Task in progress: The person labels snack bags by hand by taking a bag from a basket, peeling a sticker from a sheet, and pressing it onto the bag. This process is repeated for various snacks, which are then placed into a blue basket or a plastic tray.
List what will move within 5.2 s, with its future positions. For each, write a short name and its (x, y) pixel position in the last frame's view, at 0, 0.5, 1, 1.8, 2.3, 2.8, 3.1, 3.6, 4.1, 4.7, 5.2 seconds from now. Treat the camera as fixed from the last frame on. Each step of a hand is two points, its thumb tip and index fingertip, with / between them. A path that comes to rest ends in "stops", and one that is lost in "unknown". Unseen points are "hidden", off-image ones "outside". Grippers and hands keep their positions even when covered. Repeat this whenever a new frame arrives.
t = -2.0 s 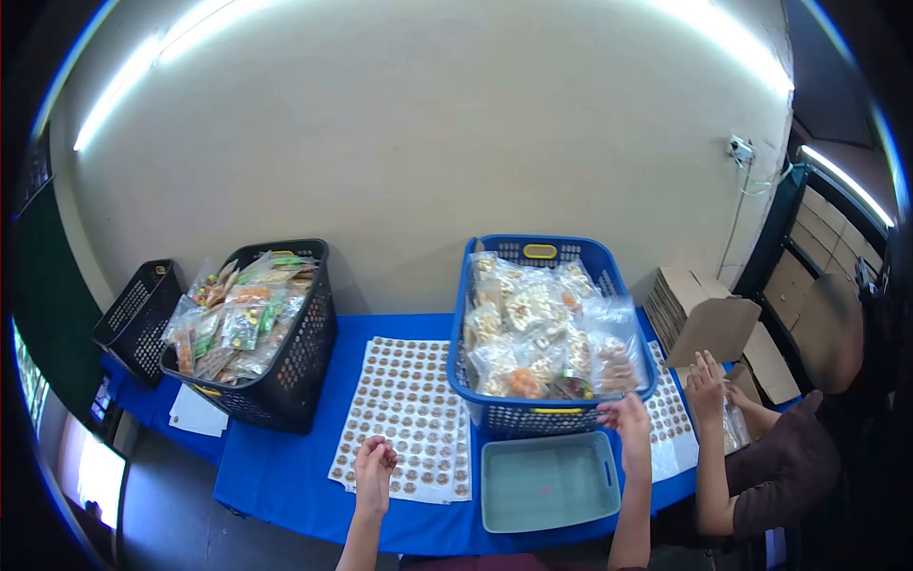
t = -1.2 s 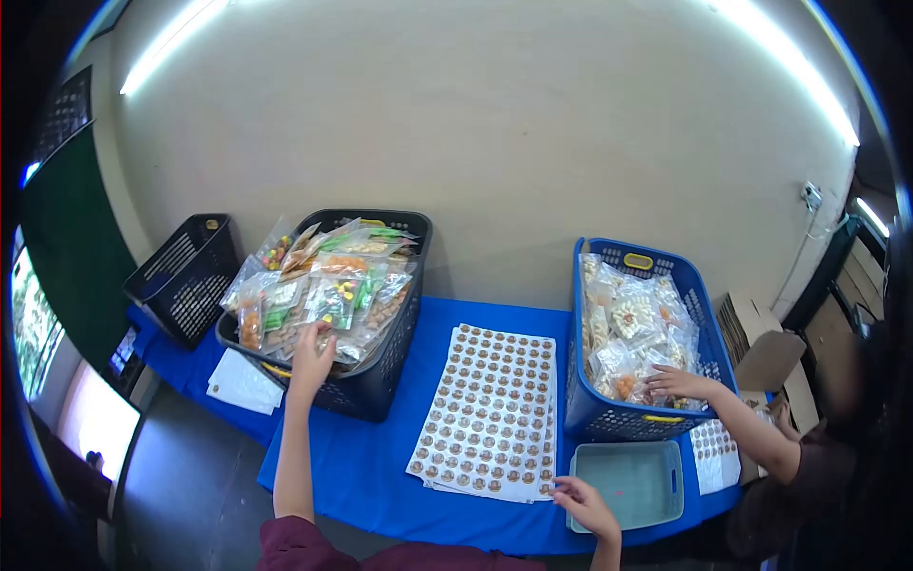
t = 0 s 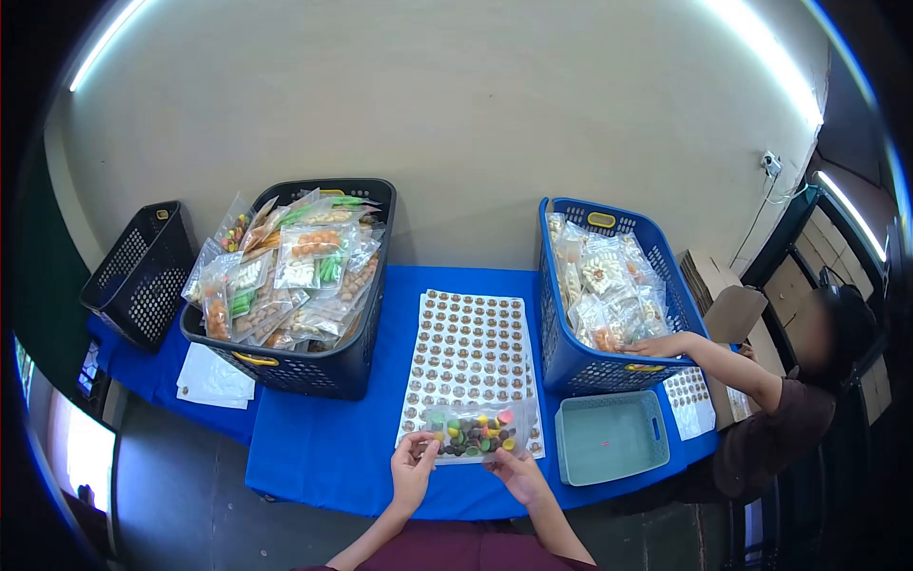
clear bag of multicolored candies: (475, 433) (474, 460) (411, 443) (396, 438) (403, 430) (513, 436) (548, 436) (622, 422) (614, 421) (541, 428) (492, 411)
round brown sticker: hidden hidden hidden (486, 452) (485, 451) (553, 468) (613, 447) (621, 434) (613, 431) (542, 436) (488, 421)
left hand: (436, 444)/(430, 434) (454, 472)/(446, 447) (413, 457)/(410, 442) (398, 447)/(396, 435) (404, 438)/(402, 427) (511, 447)/(510, 437) (544, 444)/(542, 437) (609, 427)/(612, 423) (609, 433)/(605, 416) (532, 451)/(530, 425) (483, 415)/(481, 405)
right hand: (499, 451)/(495, 439) (504, 459)/(501, 454) (489, 442)/(494, 433) (483, 458)/(490, 448) (488, 449)/(488, 448) (561, 472)/(556, 470) (620, 447)/(617, 442) (634, 433)/(641, 426) (622, 430)/(630, 420) (548, 426)/(554, 415) (496, 418)/(503, 401)

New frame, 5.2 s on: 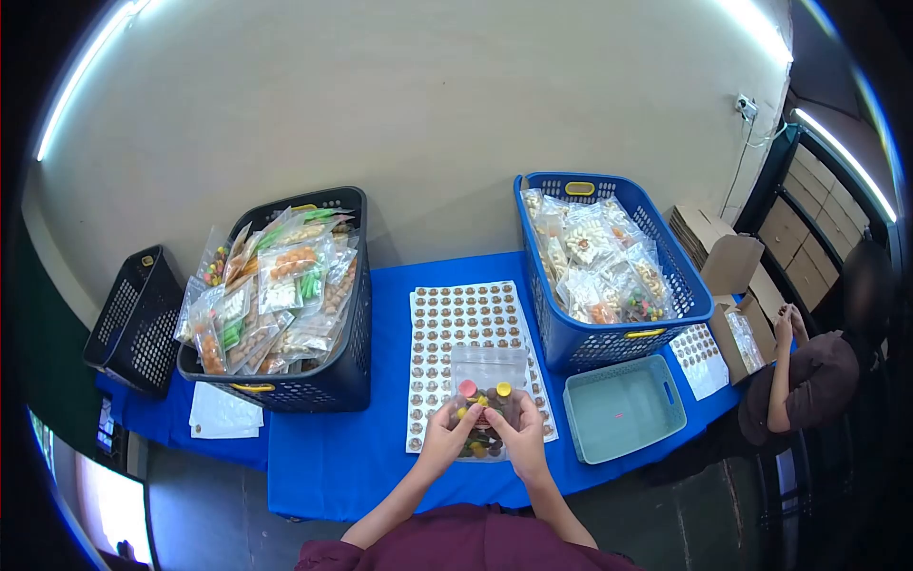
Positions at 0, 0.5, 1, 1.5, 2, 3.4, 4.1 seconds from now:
clear bag of multicolored candies: (486, 404) (500, 412) (503, 414) (507, 428) (496, 409) (632, 375) (651, 360)
round brown sticker: (484, 415) (497, 423) (500, 426) (505, 439) (494, 421) (634, 386) (651, 369)
left hand: (478, 409)/(476, 399) (489, 422)/(489, 410) (497, 437)/(495, 426) (496, 447)/(499, 445) (488, 412)/(495, 416) (631, 384)/(627, 396) (649, 359)/(642, 369)
right hand: (489, 411)/(495, 392) (504, 413)/(507, 400) (507, 419)/(520, 399) (520, 432)/(526, 405) (586, 409)/(572, 404) (640, 377)/(638, 373) (658, 375)/(657, 359)

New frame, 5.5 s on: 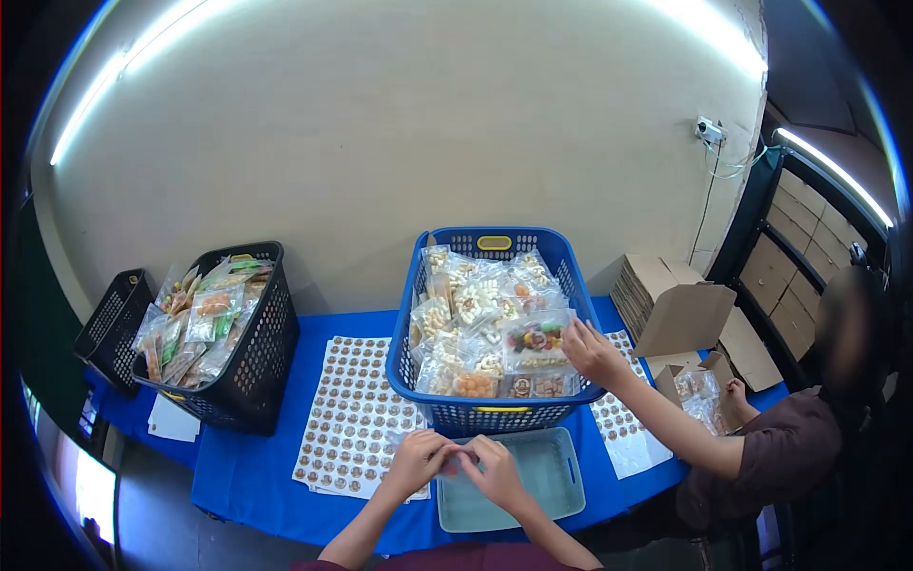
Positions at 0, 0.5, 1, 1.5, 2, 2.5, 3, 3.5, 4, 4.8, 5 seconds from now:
clear bag of multicolored candies: (447, 460) (374, 442) (357, 463) (452, 449) (423, 451) (354, 433) (445, 436) (458, 436) (461, 430) (524, 385) (524, 385)
left hand: (454, 453)/(452, 449) (369, 417)/(368, 430) (355, 414)/(365, 428) (443, 433)/(447, 422) (416, 436)/(414, 440) (322, 415)/(338, 432) (426, 418)/(437, 412) (477, 481)/(461, 450) (419, 477)/(424, 457) (281, 457)/(283, 445) (229, 428)/(231, 418)
right hand: (461, 458)/(465, 454) (398, 460)/(409, 457) (439, 463)/(439, 449) (469, 439)/(471, 436) (440, 451)/(449, 447) (457, 460)/(462, 461) (477, 478)/(470, 463) (480, 477)/(470, 465) (466, 470)/(463, 454) (471, 445)/(472, 463) (468, 448)/(462, 467)

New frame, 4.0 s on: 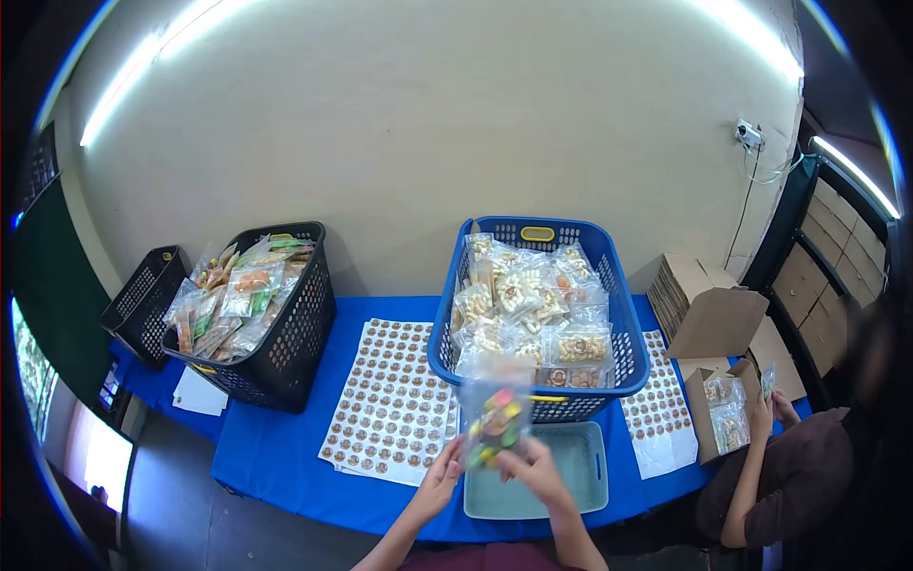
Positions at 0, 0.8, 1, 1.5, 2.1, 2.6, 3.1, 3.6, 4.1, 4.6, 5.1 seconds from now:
clear bag of multicolored candies: (496, 417) (557, 376) stops
clear bag of orange balls: (251, 281) (251, 281) (251, 281) (251, 281) (248, 267) (326, 413) (304, 431) (268, 400) (271, 405) (283, 411) (300, 409)
round brown sticker: hidden hidden hidden hidden hidden hidden hidden hidden (387, 465) (377, 456) (299, 415)
left hand: (455, 459)/(461, 440) (314, 433)/(316, 421) (262, 402)/(265, 392) (227, 331)/(225, 324) (242, 294)/(235, 275) (315, 446)/(327, 430) (300, 440)/(310, 430) (264, 407)/(271, 399) (268, 411)/(275, 404) (278, 415)/(287, 408) (296, 409)/(312, 411)
right hand: (503, 455)/(500, 439) (507, 431)/(507, 450) (505, 434)/(498, 453) (510, 461)/(499, 472) (495, 474)/(484, 486) (307, 459)/(341, 424) (305, 446)/(313, 438) (381, 470)/(390, 462) (380, 467)/(384, 464) (379, 452)/(376, 452) (306, 414)/(314, 399)

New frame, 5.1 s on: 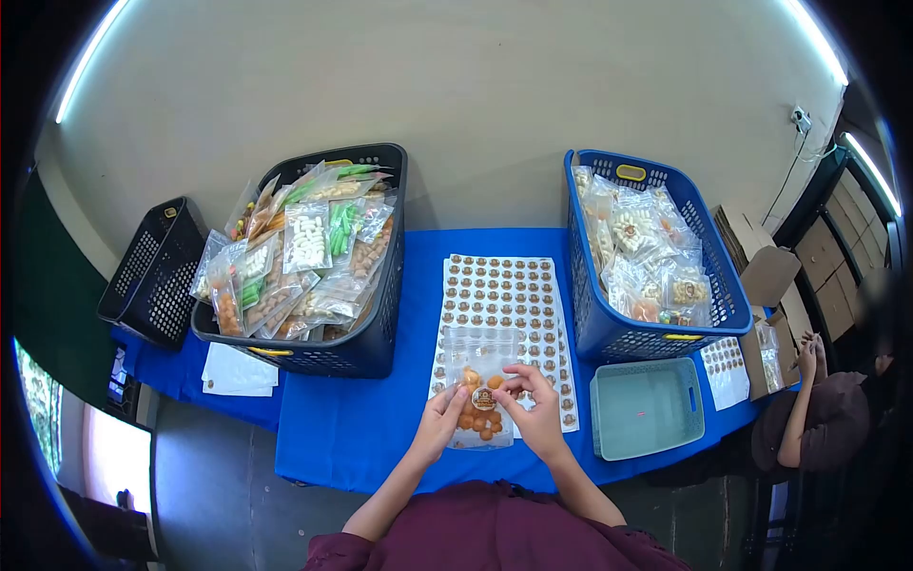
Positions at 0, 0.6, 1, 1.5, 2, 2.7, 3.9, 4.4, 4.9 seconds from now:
clear bag of orange balls: (479, 390) (482, 392) (492, 396) (487, 397) (488, 396) (485, 392) (492, 389) (489, 397) (499, 413)
round brown sticker: (484, 398) (483, 400) (493, 405) (490, 408) (491, 408) (487, 402) (494, 399) (491, 407) (501, 421)
left hand: (464, 389)/(476, 385) (486, 411)/(484, 387) (491, 417)/(492, 395) (486, 413)/(487, 391) (480, 407)/(486, 394) (481, 402)/(480, 389) (487, 405)/(489, 386) (485, 401)/(486, 389) (488, 423)/(495, 406)
right hand: (497, 395)/(505, 373) (497, 398)/(513, 376) (494, 396)/(507, 380) (497, 399)/(504, 383) (500, 400)/(509, 381) (487, 409)/(502, 383) (502, 395)/(510, 377) (492, 414)/(510, 385) (512, 422)/(521, 398)

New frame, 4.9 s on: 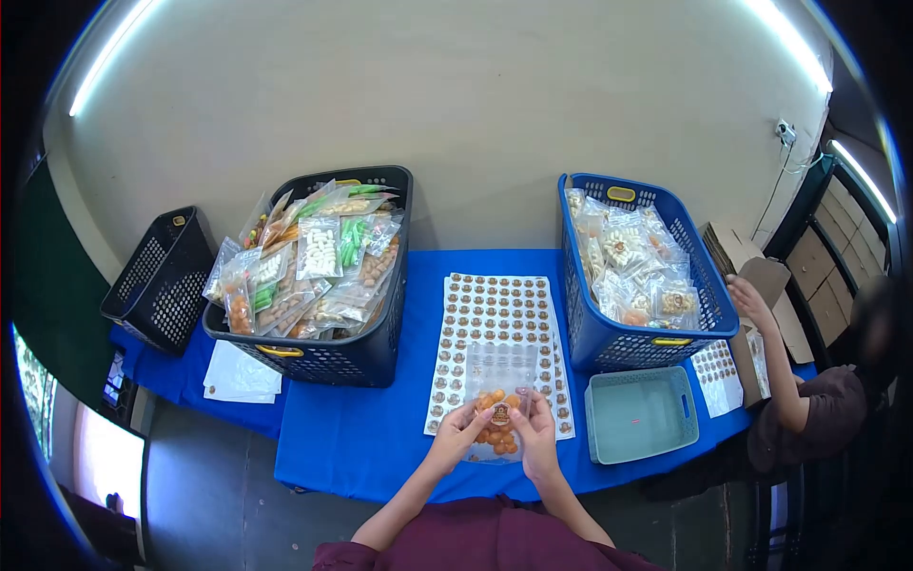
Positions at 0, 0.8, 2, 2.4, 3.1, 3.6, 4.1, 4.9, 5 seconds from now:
clear bag of orange balls: (499, 404) (486, 420) (500, 423) (544, 412) (634, 438) (685, 418) (594, 401) (673, 424) (672, 427)
round brown sticker: (501, 413) (485, 428) hidden hidden hidden hidden hidden (674, 421) (674, 426)
left hand: (489, 413)/(495, 401) (476, 424)/(480, 416) (512, 396)/(511, 397) (542, 388)/(538, 395) (646, 413)/(641, 416) (688, 411)/(681, 413) (565, 384)/(576, 389) (664, 380)/(664, 390) (663, 383)/(680, 380)
right hand: (511, 412)/(519, 392) (485, 429)/(494, 414) (524, 399)/(527, 395) (559, 404)/(563, 404) (662, 434)/(660, 425) (692, 414)/(691, 408) (677, 459)/(676, 461) (704, 447)/(686, 456) (702, 446)/(687, 454)

